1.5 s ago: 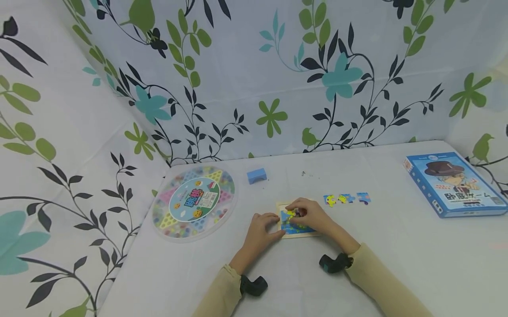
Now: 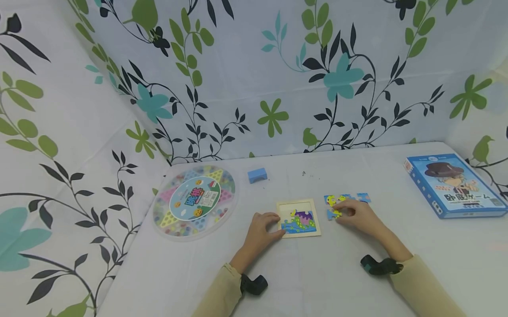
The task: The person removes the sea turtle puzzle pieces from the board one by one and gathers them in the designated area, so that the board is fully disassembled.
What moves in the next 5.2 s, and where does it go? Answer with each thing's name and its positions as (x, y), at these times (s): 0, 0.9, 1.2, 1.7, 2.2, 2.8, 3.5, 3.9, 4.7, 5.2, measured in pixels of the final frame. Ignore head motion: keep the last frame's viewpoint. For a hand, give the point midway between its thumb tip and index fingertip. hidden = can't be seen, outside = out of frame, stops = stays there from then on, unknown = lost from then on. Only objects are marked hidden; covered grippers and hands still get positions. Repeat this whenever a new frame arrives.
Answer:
right hand: (329, 213) (332, 214) (333, 213) (333, 211) (308, 203) (293, 215) stops

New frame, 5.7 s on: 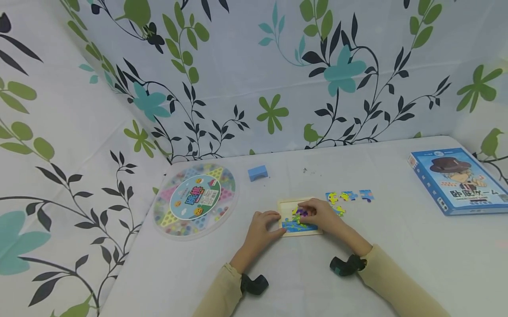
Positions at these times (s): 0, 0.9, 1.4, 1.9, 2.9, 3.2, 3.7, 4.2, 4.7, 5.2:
green and purple puzzle piece: (299, 214) (303, 213) (334, 208) (348, 210) (353, 212) stops
right hand: (294, 212) (300, 207) (329, 205) (348, 206) (352, 210) stops

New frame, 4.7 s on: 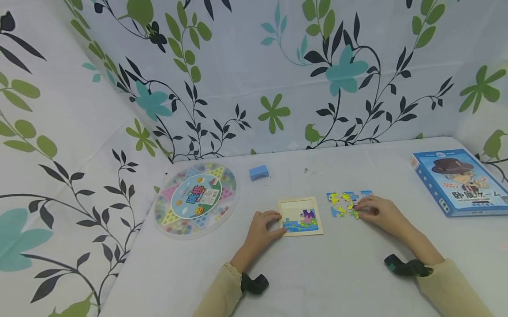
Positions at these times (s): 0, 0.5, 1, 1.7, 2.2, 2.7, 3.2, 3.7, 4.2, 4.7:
left hand: (280, 223) (280, 223) (280, 223) (280, 223) (283, 221) (291, 219) (290, 220) (289, 223) (293, 224) (296, 223)
right hand: (352, 212) (352, 210) (333, 198) (306, 214) stops

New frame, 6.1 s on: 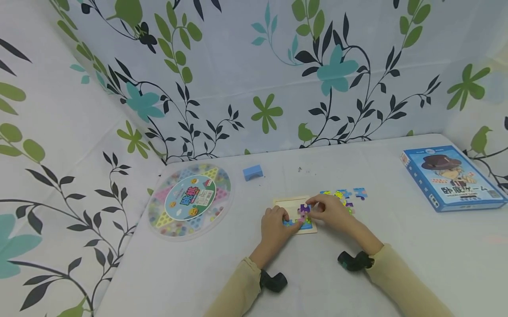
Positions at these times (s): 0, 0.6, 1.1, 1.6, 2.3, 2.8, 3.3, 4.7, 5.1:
purple and pink puzzle piece: (305, 210) (319, 196) (349, 204) (359, 206) (366, 207) stops
left hand: (290, 222) (288, 222) (288, 222) (288, 222) (282, 224) (275, 229) stops
right hand: (302, 209) (318, 197) (348, 204) (359, 206) (363, 206) (363, 201) (334, 203) (284, 215) (278, 222)

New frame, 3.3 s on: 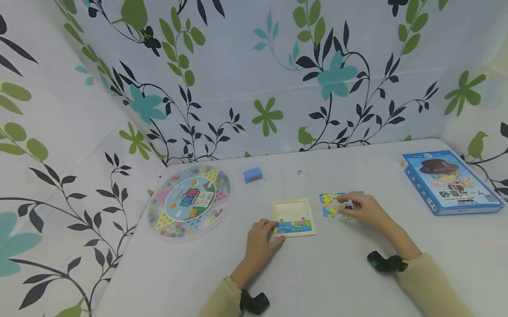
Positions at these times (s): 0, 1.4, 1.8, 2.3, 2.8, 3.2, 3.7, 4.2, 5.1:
right hand: (334, 205) (284, 217) (277, 224) (277, 227) (276, 226) (275, 227) (275, 226) (276, 225) (283, 221)

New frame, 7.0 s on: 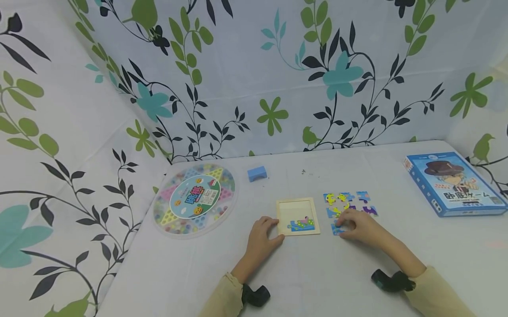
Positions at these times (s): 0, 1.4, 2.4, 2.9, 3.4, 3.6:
right hand: (334, 231) (290, 226) stops

